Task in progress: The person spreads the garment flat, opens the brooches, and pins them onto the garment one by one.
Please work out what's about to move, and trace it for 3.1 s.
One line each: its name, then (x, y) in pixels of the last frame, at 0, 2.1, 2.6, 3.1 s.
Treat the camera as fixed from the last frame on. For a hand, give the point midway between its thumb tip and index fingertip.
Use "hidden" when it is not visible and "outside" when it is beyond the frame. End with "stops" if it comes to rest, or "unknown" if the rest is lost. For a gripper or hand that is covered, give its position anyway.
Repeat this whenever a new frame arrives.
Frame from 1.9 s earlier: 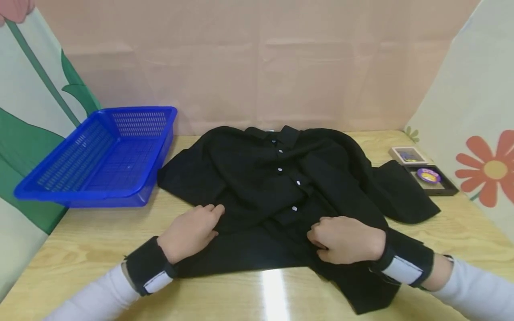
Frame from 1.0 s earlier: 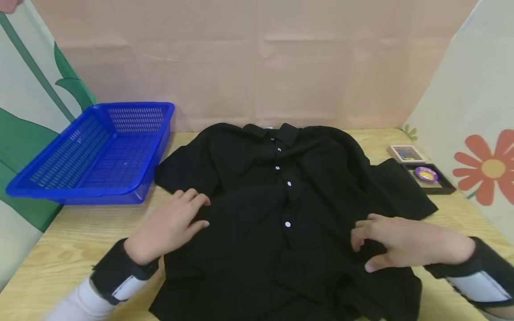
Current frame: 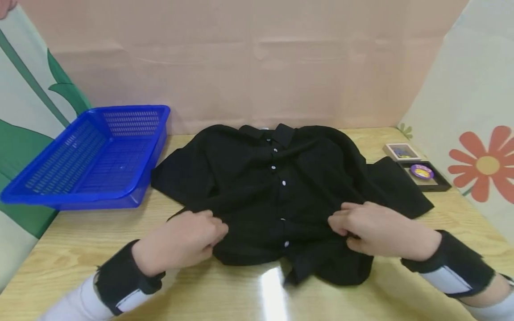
black button-up shirt: (283, 201) (280, 212) stops
left hand: (225, 246) (173, 201) (169, 197) (185, 182)

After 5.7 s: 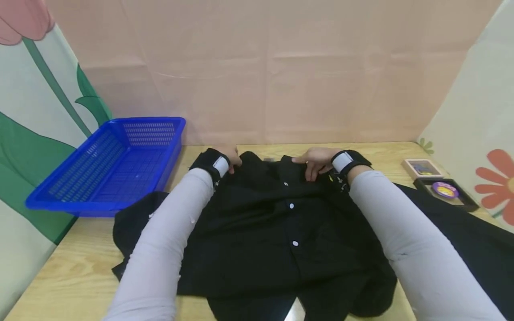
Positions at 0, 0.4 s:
black button-up shirt: (289, 234) (288, 215)
left hand: (251, 164) (254, 116)
right hand: (316, 168) (321, 126)

